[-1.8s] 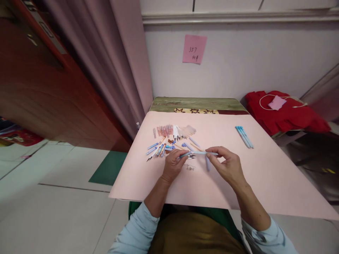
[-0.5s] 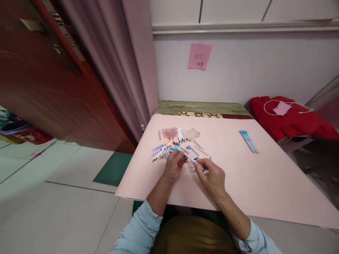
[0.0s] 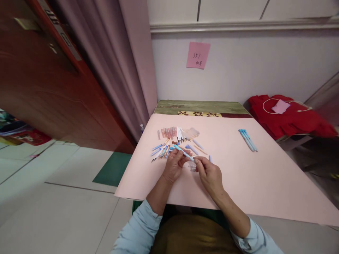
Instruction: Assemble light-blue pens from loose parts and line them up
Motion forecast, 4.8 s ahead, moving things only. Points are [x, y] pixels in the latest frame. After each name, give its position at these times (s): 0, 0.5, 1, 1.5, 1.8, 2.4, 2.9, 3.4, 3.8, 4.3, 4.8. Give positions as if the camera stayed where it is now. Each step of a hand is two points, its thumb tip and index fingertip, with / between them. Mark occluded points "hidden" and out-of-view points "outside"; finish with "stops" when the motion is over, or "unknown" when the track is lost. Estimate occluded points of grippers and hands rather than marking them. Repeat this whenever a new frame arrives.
light-blue pen: [187, 155] [188, 155] [188, 155] [188, 156] [188, 155] [187, 156] [187, 156] [187, 158] [196, 148] [200, 144] [204, 142]
left hand: [183, 151]/[184, 150] [185, 152]/[186, 151] [185, 151]/[187, 151] [186, 152]/[187, 151] [186, 152]/[188, 152] [188, 155]/[192, 157] [189, 156]/[192, 157] [186, 154]/[187, 156] [188, 145]/[195, 152] [203, 139]/[203, 145] [207, 139]/[207, 145]
right hand: [196, 161]/[194, 161] [197, 161]/[195, 171] [198, 163]/[197, 171] [198, 162]/[197, 173] [194, 165]/[194, 166] [195, 165]/[191, 171] [192, 167]/[193, 173] [197, 163]/[193, 166] [200, 159]/[197, 163] [204, 153]/[202, 156] [206, 151]/[205, 159]

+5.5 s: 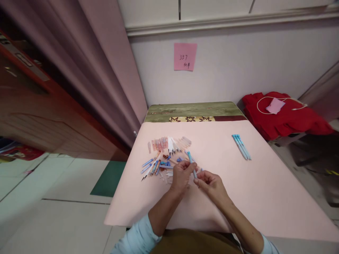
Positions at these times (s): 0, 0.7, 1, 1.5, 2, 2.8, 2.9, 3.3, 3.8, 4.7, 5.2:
light-blue pen: [192, 165] [155, 179] [149, 184] [155, 187] [178, 176] [182, 177] [182, 176] [187, 179] [187, 175] [198, 157] [247, 142]
left hand: [197, 163]/[194, 167] [155, 171]/[156, 169] [149, 176]/[149, 175] [155, 179]/[156, 179] [180, 172]/[180, 171] [185, 171]/[183, 170] [185, 171]/[184, 171] [189, 174]/[188, 175] [190, 172]/[188, 171] [192, 165]/[188, 159] [160, 178]/[150, 169]
right hand: [194, 179]/[197, 181] [172, 164]/[172, 164] [162, 163]/[164, 163] [166, 161]/[168, 160] [181, 150]/[180, 147] [184, 154]/[183, 150] [184, 155]/[183, 150] [187, 158]/[187, 154] [193, 153]/[189, 149] [204, 171]/[204, 172] [252, 151]/[253, 153]

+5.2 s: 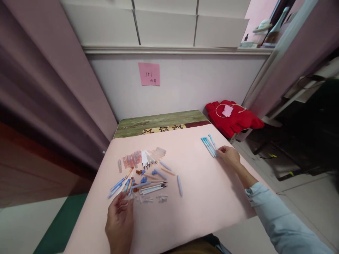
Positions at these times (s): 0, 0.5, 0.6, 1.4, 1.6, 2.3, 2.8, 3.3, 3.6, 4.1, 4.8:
right hand: [218, 151]/[220, 152] [217, 149]/[218, 150] [217, 150]/[217, 151] [214, 143]/[213, 139] [212, 141]/[211, 137] [211, 141]/[207, 137] [211, 141]/[208, 136] [211, 142]/[209, 138] [211, 140]/[208, 137] [218, 148]/[219, 150] [214, 157]/[219, 155]

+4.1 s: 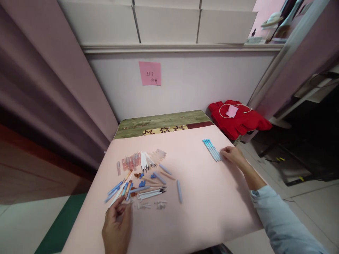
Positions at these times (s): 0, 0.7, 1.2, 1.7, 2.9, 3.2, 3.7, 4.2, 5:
lavender pen barrel: [179, 191] [179, 191] [179, 191] [179, 191] [176, 168] [180, 168] [173, 182] [173, 189] [171, 184]
left hand: [129, 205]/[122, 198] [129, 208]/[122, 200] [129, 209]/[123, 200] [130, 210]/[124, 202] [116, 219]/[113, 211] [106, 217]/[102, 212] [101, 201]/[103, 199] [107, 197]/[111, 195] [110, 196]/[114, 193]
right hand: [222, 151]/[222, 153] [216, 161]/[222, 159] [219, 152]/[220, 153] [219, 150]/[221, 149] [175, 178]/[177, 172] [179, 174]/[180, 170] [179, 188]/[178, 186] [180, 192]/[178, 188] [177, 188]/[178, 188]

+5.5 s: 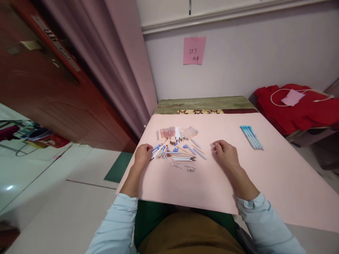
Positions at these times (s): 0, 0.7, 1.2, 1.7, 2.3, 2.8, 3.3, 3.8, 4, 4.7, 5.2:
blue printed pen barrel: [156, 147] [154, 147] [151, 145] [152, 143] [189, 147] [200, 153] [183, 146] [180, 145] [171, 144] [187, 132] [196, 136]
left hand: [151, 149]/[153, 150] [151, 149]/[151, 151] [149, 148]/[149, 149] [152, 147]/[151, 146] [189, 151]/[190, 153] [200, 156]/[199, 157] [185, 151]/[182, 150] [179, 150]/[178, 148] [171, 146]/[171, 146] [190, 136]/[190, 135] [199, 139]/[199, 139]
right hand: [216, 144]/[213, 146] [215, 145]/[213, 146] [214, 146]/[213, 147] [214, 146]/[213, 147] [200, 151]/[198, 153] [201, 152]/[200, 155] [200, 152]/[197, 151] [198, 165]/[197, 164] [198, 168]/[195, 165] [204, 148]/[205, 149] [205, 144]/[206, 144]

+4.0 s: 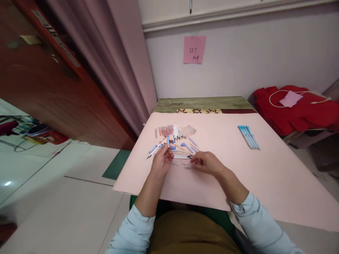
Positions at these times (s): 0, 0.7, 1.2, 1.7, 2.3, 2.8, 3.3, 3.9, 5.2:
blue printed pen barrel: [168, 142] [185, 131] [193, 135] [195, 137] [196, 139] [188, 137] [170, 139] [174, 140] [175, 141]
left hand: [169, 144]/[169, 144] [187, 134]/[187, 133] [196, 137]/[196, 137] [198, 139]/[197, 139] [199, 141]/[198, 141] [189, 136]/[190, 137] [172, 141]/[171, 139] [175, 142]/[175, 141] [176, 143]/[176, 141]
right hand: [194, 166]/[192, 164] [201, 146]/[201, 148] [202, 142]/[203, 142] [202, 143]/[203, 144] [202, 144]/[203, 144] [208, 141]/[207, 145] [198, 156]/[198, 157] [194, 165]/[192, 165] [189, 158]/[188, 160]

